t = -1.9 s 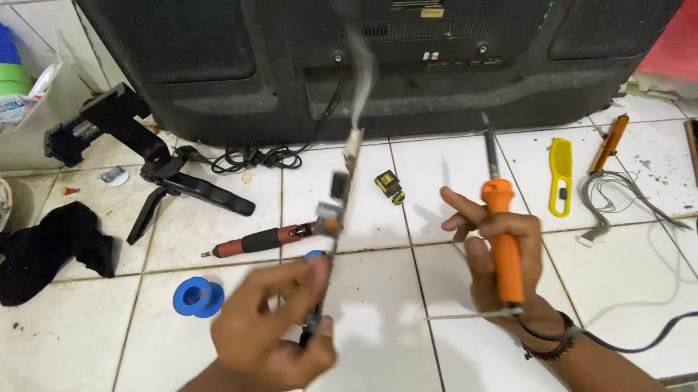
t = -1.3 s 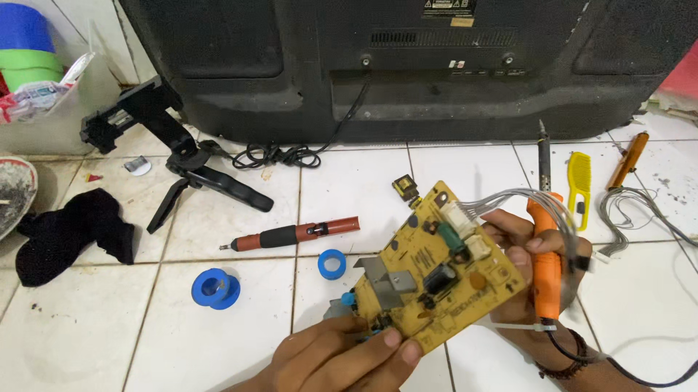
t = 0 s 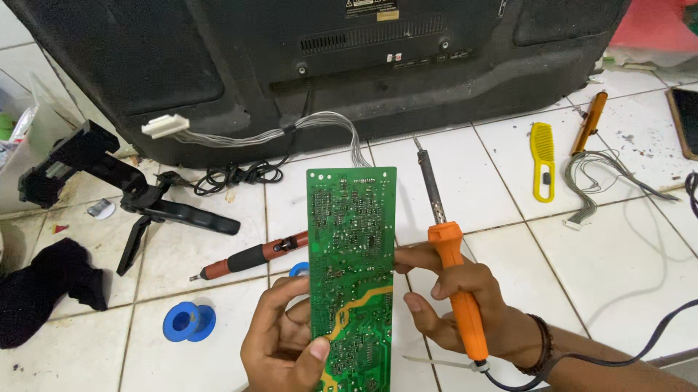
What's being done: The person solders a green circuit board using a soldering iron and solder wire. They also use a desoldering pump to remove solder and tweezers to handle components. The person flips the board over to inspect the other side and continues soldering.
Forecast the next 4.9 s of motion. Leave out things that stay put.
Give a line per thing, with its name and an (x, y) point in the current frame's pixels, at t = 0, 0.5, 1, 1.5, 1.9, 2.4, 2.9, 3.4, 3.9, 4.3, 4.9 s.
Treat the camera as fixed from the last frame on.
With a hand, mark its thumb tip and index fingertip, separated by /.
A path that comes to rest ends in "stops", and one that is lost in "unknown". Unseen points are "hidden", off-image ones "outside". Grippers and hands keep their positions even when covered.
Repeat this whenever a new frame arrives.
green circuit board: (351, 294) (360, 294) (364, 303) (365, 300) (361, 307) (366, 294) (377, 302) (371, 303) stops
orange soldering iron: (446, 240) (454, 244) (471, 258) (466, 264) (467, 242) (480, 222) (460, 202) (444, 204) (380, 210) (409, 212) (401, 234)
small blue solder wire spool: (300, 271) (300, 271) (300, 271) (300, 271) (300, 271) (300, 271) (300, 271) (313, 279) (330, 294) (341, 294) (323, 307)
left hand: (319, 334)/(307, 282) (328, 288)/(333, 252) (346, 291)/(362, 268) (348, 290)/(364, 269) (329, 301)/(327, 274) (341, 295)/(335, 265) (346, 290)/(347, 261) (320, 290)/(307, 263) (352, 289)/(350, 284) (364, 307)/(350, 276) (356, 303)/(346, 303)
right hand: (416, 299)/(442, 292) (424, 297)/(444, 290) (397, 324)/(449, 314) (400, 325)/(449, 317) (406, 296)/(449, 289) (500, 302)/(487, 225) (480, 195)/(476, 195) (473, 192)/(455, 196) (393, 242)/(379, 206) (408, 255)/(400, 254) (396, 295)/(401, 284)

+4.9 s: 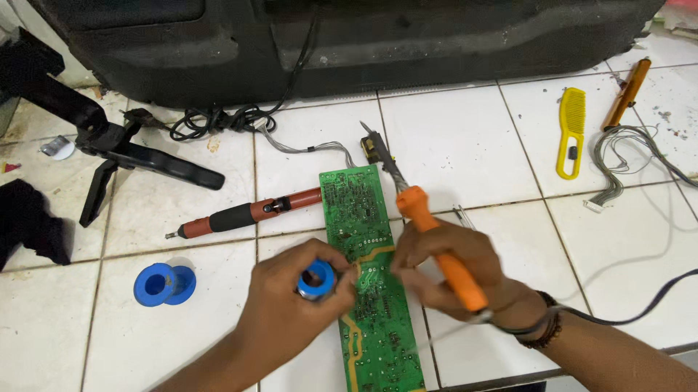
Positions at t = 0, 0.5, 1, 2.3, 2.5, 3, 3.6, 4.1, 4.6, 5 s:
orange soldering iron: (414, 205) (462, 172) (440, 198) (436, 197) (436, 197) (439, 197) (440, 196) (441, 196) stops
small blue solder wire spool: (316, 279) (305, 251) (306, 249) (307, 250) (308, 249) (312, 249) (311, 245) (309, 245) (318, 245) (321, 246)
left hand: (354, 277)/(343, 276) (331, 254)/(320, 259) (333, 254)/(326, 257) (334, 252)/(329, 255) (334, 252)/(328, 256) (339, 249)/(329, 253) (335, 253)/(328, 249) (335, 248)/(330, 221) (347, 251)/(337, 215) (347, 252)/(341, 214)
right hand: (402, 273)/(410, 262) (482, 159)/(488, 174) (452, 166)/(470, 196) (446, 166)/(461, 197) (444, 165)/(460, 197) (448, 170)/(458, 188) (447, 168)/(458, 185) (447, 170)/(460, 183) (457, 165)/(469, 183) (456, 165)/(468, 181)

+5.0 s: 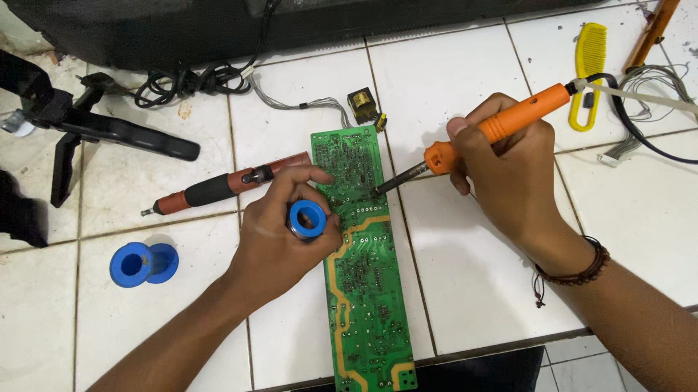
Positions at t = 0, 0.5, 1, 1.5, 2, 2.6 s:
left hand: (337, 224)/(328, 183) (338, 224)/(328, 183) (337, 223)/(330, 186) (339, 223)/(337, 192) (343, 224)/(340, 191) (341, 220)/(332, 213)

